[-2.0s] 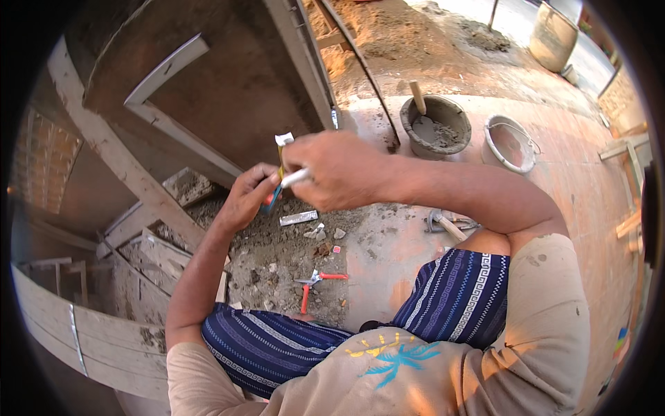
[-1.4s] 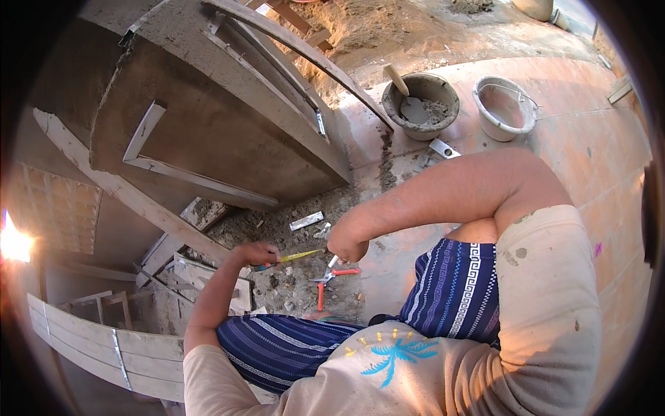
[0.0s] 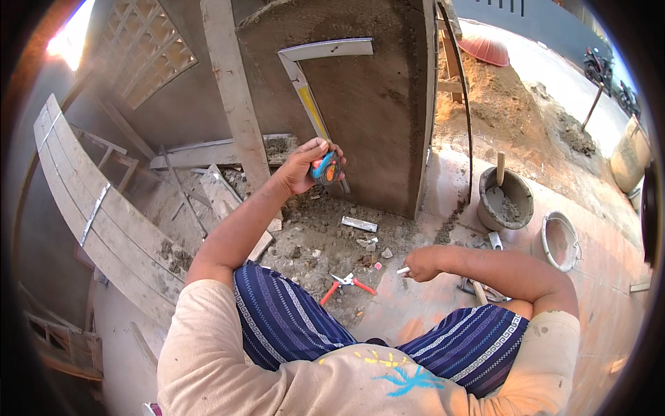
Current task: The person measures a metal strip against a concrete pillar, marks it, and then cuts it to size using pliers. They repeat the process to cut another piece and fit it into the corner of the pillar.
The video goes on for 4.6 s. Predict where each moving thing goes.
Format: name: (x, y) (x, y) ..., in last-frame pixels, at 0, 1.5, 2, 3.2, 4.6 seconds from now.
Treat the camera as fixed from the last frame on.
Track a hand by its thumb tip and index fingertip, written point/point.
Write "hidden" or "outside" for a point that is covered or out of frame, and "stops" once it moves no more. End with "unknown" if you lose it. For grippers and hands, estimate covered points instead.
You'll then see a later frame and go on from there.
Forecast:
blue tape measure with yellow blade: (325, 167) (302, 130) (309, 149) (343, 147) (343, 206)
blue pen with white cap: (405, 270) (407, 270) (406, 261) (326, 76) (339, 63)
left hand: (326, 143)/(331, 149) (293, 106)/(299, 111) (301, 130)/(305, 132) (327, 124)/(331, 124) (343, 191)/(350, 190)
right hand: (404, 278)/(413, 275) (412, 275)/(417, 272) (413, 264)/(413, 262) (311, 79)/(311, 62) (316, 64)/(317, 66)

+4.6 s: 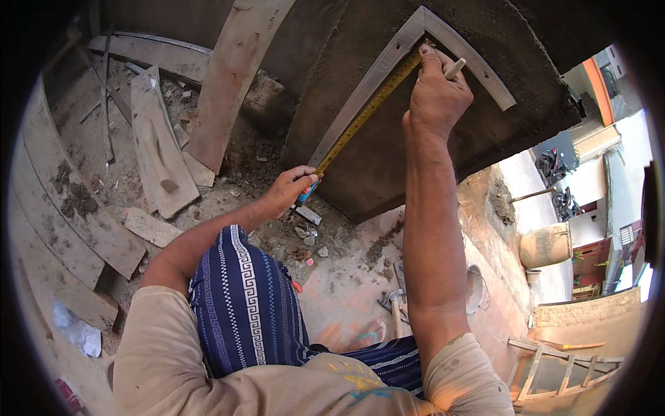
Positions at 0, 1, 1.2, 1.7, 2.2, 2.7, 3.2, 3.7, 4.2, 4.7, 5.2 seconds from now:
blue tape measure with yellow blade: (306, 191) (314, 189) (309, 182) (312, 186) (311, 181) (311, 183) (307, 180) (297, 207) (262, 248) (262, 275) (260, 273)
blue pen with white cap: (452, 72) (473, 70) (470, 65) (472, 66) (473, 61) (473, 62) (469, 62) (532, 105) (509, 226) (390, 285) (384, 292)
left hand: (316, 176)/(321, 175) (323, 184)/(322, 186) (313, 178)/(313, 179) (316, 182)/(314, 186) (313, 177)/(312, 180) (314, 178)/(314, 179) (310, 177)/(310, 178) (303, 195)/(304, 198) (277, 240)/(278, 245) (276, 280)/(272, 267) (264, 286)/(264, 267)
right hand: (429, 48)/(423, 48) (439, 44)/(443, 53) (433, 38)/(437, 47) (437, 40)/(439, 51) (436, 39)/(439, 48) (438, 39)/(439, 47) (433, 40)/(434, 49) (507, 71)/(505, 86) (509, 200)/(506, 206) (384, 269)/(383, 270) (376, 282)/(373, 285)

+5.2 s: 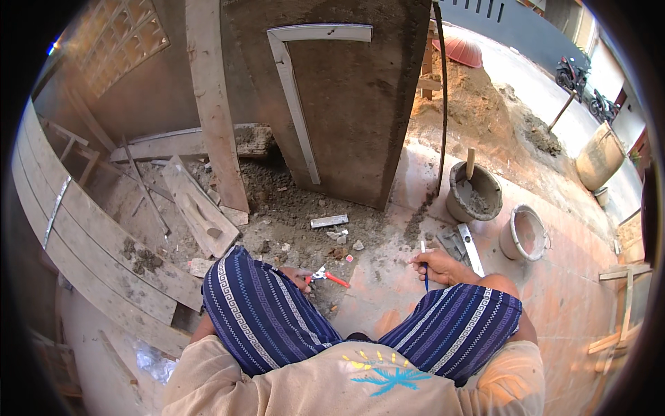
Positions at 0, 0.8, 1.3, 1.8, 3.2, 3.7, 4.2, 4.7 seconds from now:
blue pen with white cap: (425, 264) (422, 264) (423, 267) (420, 270) (425, 276) (427, 272) (416, 276) (416, 276)
red-handled cutting pliers: (322, 276) (322, 276) (322, 276) (322, 276) (322, 276) (322, 276) (322, 276) (316, 244)
left hand: (310, 290)/(313, 277) (311, 290)/(315, 287) (313, 291)/(316, 288) (313, 294)/(316, 287) (310, 278)/(318, 277) (302, 292)/(294, 285) (298, 271)/(293, 263) (298, 267)/(292, 261)
right hand: (414, 257)/(412, 261) (413, 253)/(407, 264) (413, 256)/(409, 266) (411, 259)/(406, 268) (418, 270)/(421, 270) (421, 267)/(426, 268) (426, 237)/(429, 237) (325, 242)/(330, 252)

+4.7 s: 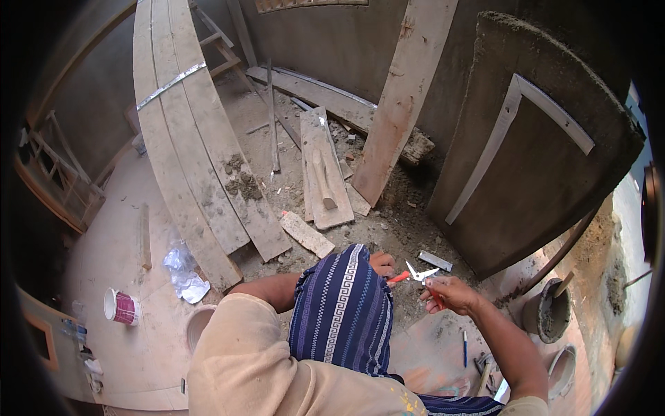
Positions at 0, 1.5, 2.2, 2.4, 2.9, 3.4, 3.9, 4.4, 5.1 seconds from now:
blue tape measure with yellow blade: hidden (364, 238) (577, 239) hidden hidden hidden hidden hidden hidden
red-handled cutting pliers: (419, 278) (408, 222) outside hidden hidden hidden hidden hidden hidden
left hand: (389, 286)/(387, 278) (389, 250)/(362, 250) (612, 322)/(553, 278) unknown
right hand: (429, 282)/(424, 291) (396, 228)/(399, 223) outside unknown

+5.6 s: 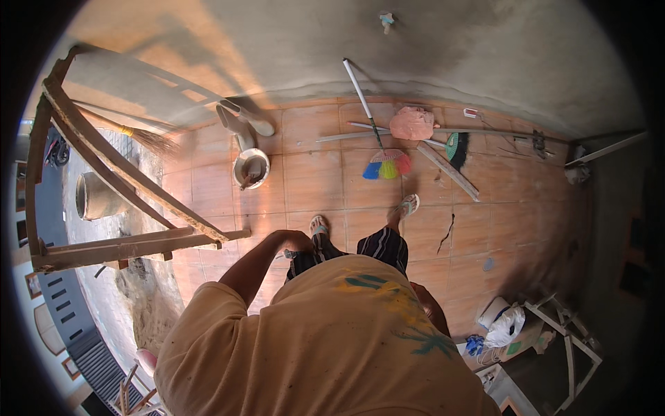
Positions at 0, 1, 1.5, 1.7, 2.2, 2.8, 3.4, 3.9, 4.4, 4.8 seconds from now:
blue tape measure with yellow blade: hidden (334, 172) hidden hidden hidden (308, 145) (333, 164) (344, 149) (333, 148) (336, 136)
red-handled cutting pliers: hidden (423, 169) (404, 130) (403, 121) (425, 122) (438, 117) (407, 181) (413, 180) stops
long perforated metal strip: (441, 130) (441, 130) (380, 140) (380, 138) (394, 133) (389, 138) (376, 138) stops
pink plastic bag: (412, 124) (412, 124) (416, 127) (413, 126) (420, 127) (449, 129) stops
multicolored broom with white handle: (381, 148) (381, 148) (381, 148) (381, 148) (381, 148) (381, 148) (381, 148) (368, 155) (365, 146) (376, 115)
left hand: (311, 256)/(308, 257) (342, 167)/(340, 165) (334, 149)/(333, 138) (328, 147)/(327, 142) (316, 141)/(316, 138) (313, 149)/(308, 145) (339, 161)/(338, 161) (353, 142)/(350, 136) (334, 134)/(337, 136) (340, 125)/(338, 130)
right hand: (399, 293)/(399, 292) (423, 172)/(425, 164) (408, 133)/(407, 127) (410, 128)/(409, 122) (428, 126)/(428, 122) (434, 122)/(436, 116) (411, 178)/(409, 174) (377, 156)/(378, 151) (371, 150)/(369, 146) (374, 126)/(375, 120)

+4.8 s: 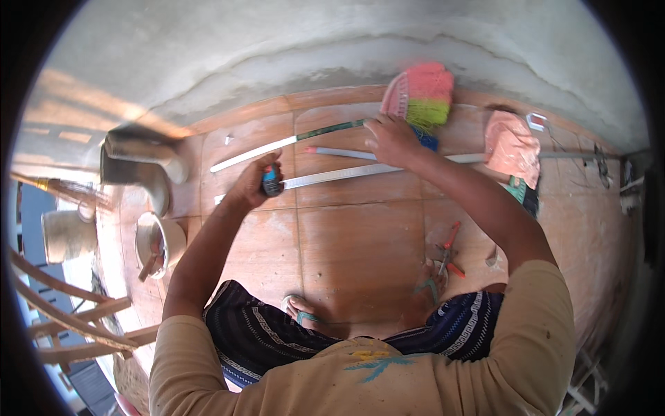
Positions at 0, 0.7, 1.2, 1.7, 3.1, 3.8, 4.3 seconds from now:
blue tape measure with yellow blade: (272, 181) (350, 208) (342, 187) (401, 169) (399, 173) (403, 176) (405, 182)
long perforated metal strip: (374, 168) (374, 168) (374, 168) (374, 168) (374, 168) (388, 174) (390, 176)
left hand: (278, 155)/(280, 166) (341, 208)/(341, 210) (279, 193)/(279, 195) (219, 196)/(217, 200) (271, 164)/(265, 156) (359, 190)/(358, 175) (367, 176)/(359, 187)
right hand: (361, 150)/(365, 134) (349, 218)/(341, 207) (334, 194)/(338, 182) (394, 176)/(397, 163) (391, 180)/(394, 166) (395, 185)/(396, 168) (399, 193)/(400, 170)

